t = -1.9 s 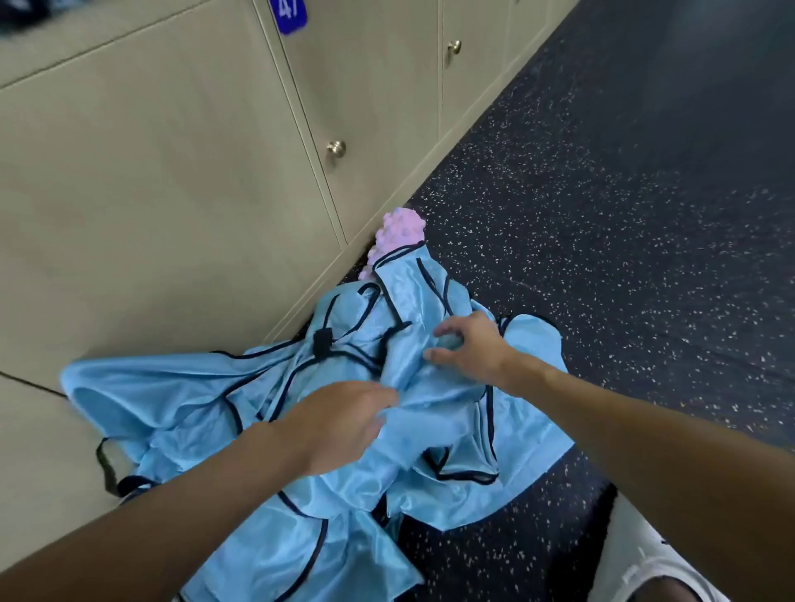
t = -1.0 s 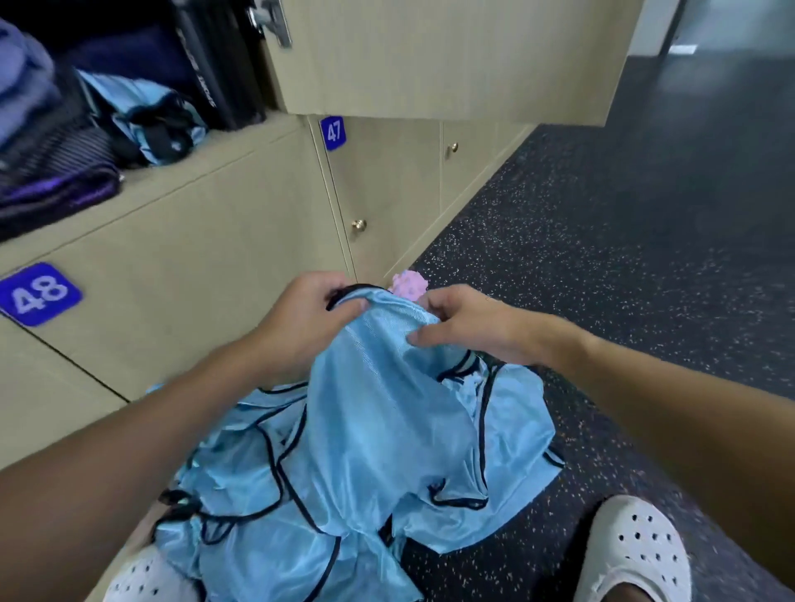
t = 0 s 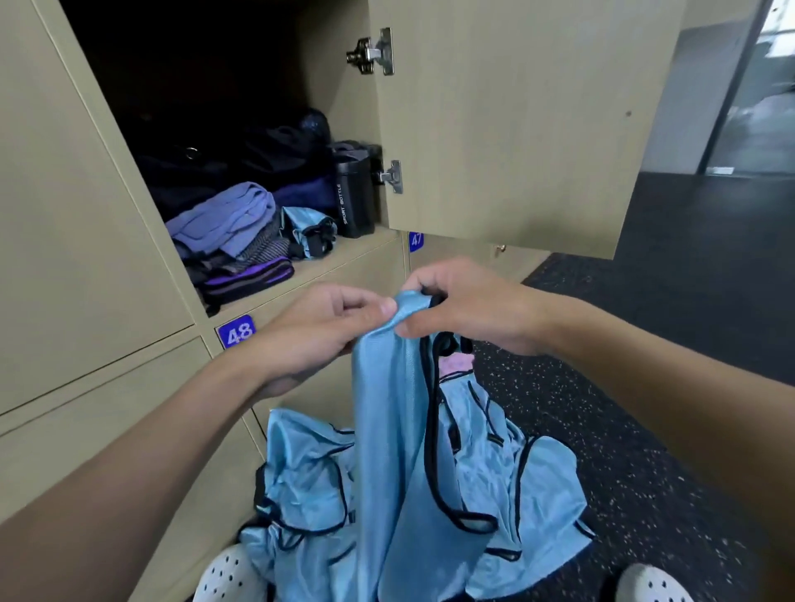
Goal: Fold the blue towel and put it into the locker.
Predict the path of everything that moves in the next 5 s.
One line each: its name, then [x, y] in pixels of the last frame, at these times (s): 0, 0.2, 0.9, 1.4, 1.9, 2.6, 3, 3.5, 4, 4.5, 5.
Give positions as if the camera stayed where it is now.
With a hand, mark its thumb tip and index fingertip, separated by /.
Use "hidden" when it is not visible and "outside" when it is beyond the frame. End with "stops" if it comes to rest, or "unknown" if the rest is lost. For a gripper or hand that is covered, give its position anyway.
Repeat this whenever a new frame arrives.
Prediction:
light blue vest with black trim: [404, 472] [407, 469] [386, 455] [379, 439] [384, 443] [368, 446] [372, 439] [383, 435] [393, 466] [361, 416] [354, 427]
left hand: [394, 307]/[406, 324] [375, 295]/[381, 310] [394, 313]/[413, 316] [375, 282]/[374, 255] [389, 288]/[402, 284] [373, 264]/[376, 280] [368, 244]/[345, 236] [322, 237]/[321, 249] [400, 387]/[402, 342] [353, 265]/[347, 279] [359, 271]/[355, 281]
right hand: [397, 333]/[398, 322] [405, 329]/[396, 317] [429, 288]/[409, 270] [414, 276]/[402, 288] [405, 275]/[397, 295] [359, 300]/[368, 308] [376, 340]/[394, 356] [395, 374]/[391, 361] [399, 339]/[421, 363] [374, 395]/[390, 332] [373, 370]/[369, 352]

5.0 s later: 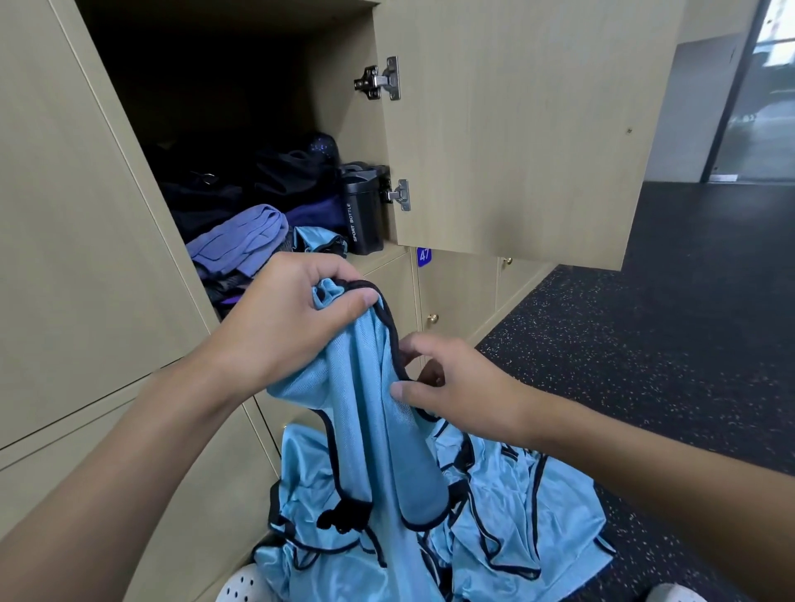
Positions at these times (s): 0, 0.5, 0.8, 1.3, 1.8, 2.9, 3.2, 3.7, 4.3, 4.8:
light blue vest with black trim: [373, 441] [361, 425] [389, 479] [401, 449] [407, 459] [403, 472] [404, 473] [405, 459] [428, 444] [472, 435]
left hand: [375, 289]/[371, 298] [297, 277]/[287, 289] [429, 382]/[431, 330] [410, 338]/[401, 339] [419, 317]/[420, 319] [459, 343]/[440, 318] [429, 310]/[438, 314] [365, 278]/[382, 285] [392, 284]/[394, 267] [422, 314]/[405, 318]
right hand: [389, 385]/[385, 367] [442, 388]/[450, 392] [414, 357]/[412, 336] [447, 349]/[432, 318] [436, 343]/[437, 309] [458, 329]/[418, 317] [449, 330]/[419, 302] [468, 280]/[465, 295] [430, 297]/[429, 312] [435, 277]/[447, 296]

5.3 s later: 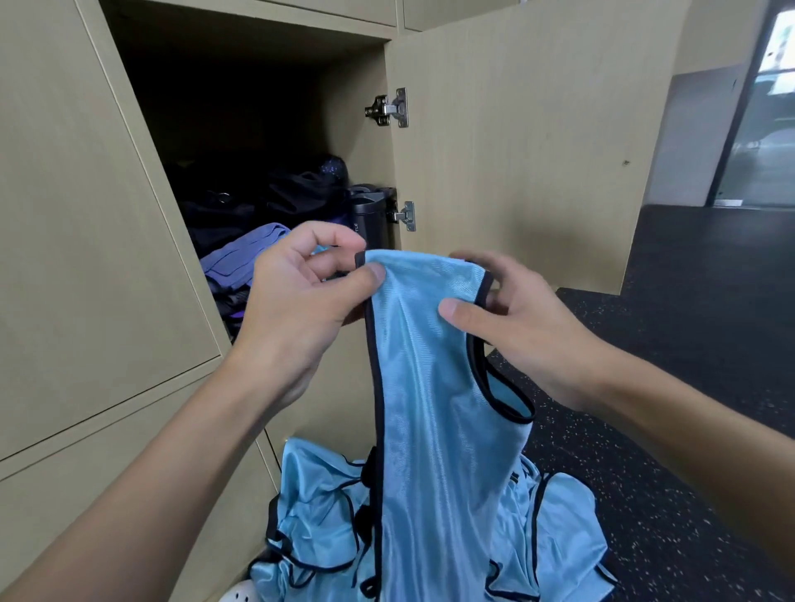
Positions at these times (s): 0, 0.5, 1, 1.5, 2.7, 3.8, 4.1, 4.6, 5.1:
light blue vest with black trim: [441, 434] [455, 435] [434, 436] [450, 454] [438, 436] [471, 421] [441, 455] [397, 431] [410, 438]
left hand: [381, 270]/[361, 246] [384, 283]/[339, 236] [384, 295]/[328, 219] [450, 341]/[388, 243] [373, 300]/[302, 259] [422, 345]/[345, 280] [399, 341]/[331, 276] [358, 318]/[315, 287] [362, 354]/[363, 332]
right hand: [438, 307]/[441, 263] [431, 336]/[442, 261] [446, 355]/[453, 256] [443, 327]/[459, 235] [432, 351]/[456, 242] [443, 305]/[491, 221] [455, 313]/[491, 231] [472, 348]/[469, 294] [464, 355]/[466, 312]

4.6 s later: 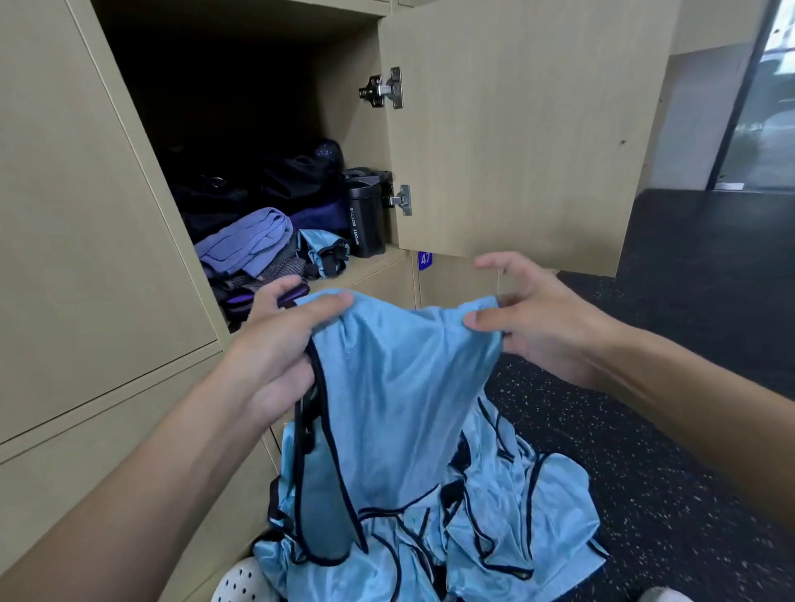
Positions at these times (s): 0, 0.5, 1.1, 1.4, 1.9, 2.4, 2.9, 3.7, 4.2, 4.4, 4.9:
light blue vest with black trim: [391, 410] [404, 416] [430, 409] [451, 467] [401, 387] [434, 416] [403, 386] [400, 349] [416, 358] [429, 365] [383, 272]
left hand: [351, 299]/[308, 269] [356, 335]/[356, 314] [374, 331]/[343, 359] [413, 334]/[392, 369] [384, 313]/[379, 278] [433, 353]/[355, 249] [409, 309]/[346, 230] [390, 304]/[335, 250] [423, 404]/[417, 264] [406, 385]/[405, 305] [377, 280]/[361, 259]
right hand: [465, 328]/[462, 275] [457, 336]/[459, 293] [474, 318]/[502, 327] [435, 348]/[454, 355] [443, 320]/[448, 275] [418, 312]/[437, 248] [407, 356]/[408, 327] [401, 371]/[408, 244] [432, 357]/[412, 310] [436, 369]/[414, 325] [395, 270]/[418, 199]

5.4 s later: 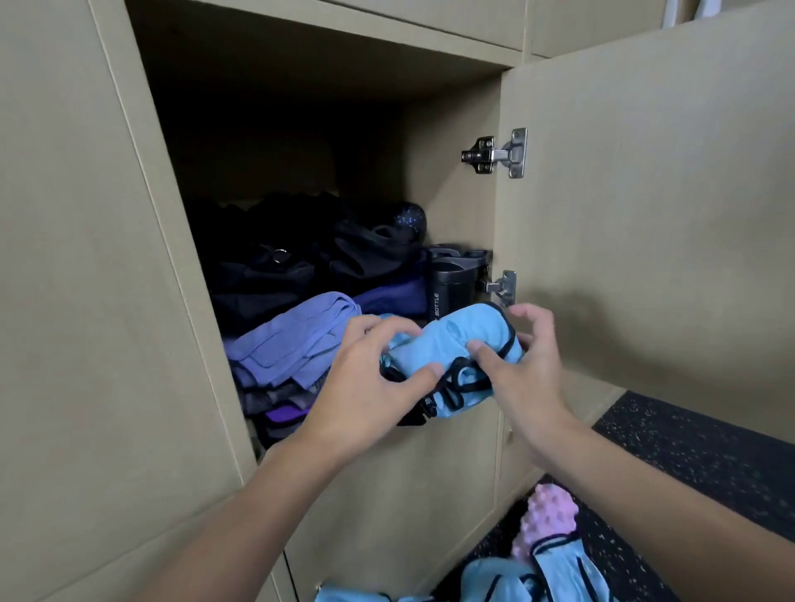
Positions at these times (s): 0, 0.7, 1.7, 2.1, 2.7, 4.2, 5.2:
light blue vest with black trim: [450, 357] [388, 306] [381, 315] [378, 317] [389, 315] [399, 320] [399, 320]
light blue vest with black trim: [354, 596] hidden hidden hidden hidden outside [409, 576]
left hand: [443, 369]/[431, 334] [369, 328]/[357, 315] [362, 345]/[350, 329] [359, 345]/[353, 326] [355, 343]/[357, 309] outside/[332, 601] outside/[382, 592]
right hand: [473, 339]/[505, 307] [391, 306]/[406, 301] [373, 326]/[387, 304] [372, 323]/[382, 302] [382, 326]/[395, 299] outside/[410, 597] [412, 536]/[421, 557]

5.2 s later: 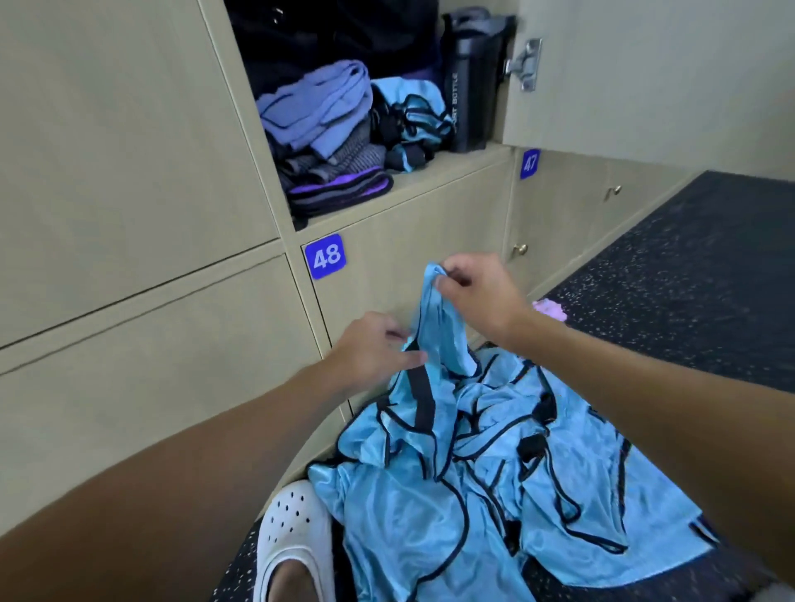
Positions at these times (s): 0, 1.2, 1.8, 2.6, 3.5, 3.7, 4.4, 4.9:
light blue vest with black trim: [422, 379] [606, 394] [643, 488] [504, 351] [562, 464] [540, 452] [605, 452] [559, 425]
left hand: [425, 354]/[411, 338] [611, 147]/[642, 142] [656, 309]/[642, 265] [456, 136]/[456, 50] [512, 133]/[548, 130] [422, 190]/[482, 135] [577, 153]/[593, 153] [504, 187]/[491, 152]
right hand: [440, 280]/[448, 296] [649, 267]/[593, 250] [629, 213]/[632, 245] [573, 334]/[617, 361] [574, 354]/[615, 376] [602, 276]/[625, 300] [590, 334]/[588, 265] [636, 231]/[691, 281]

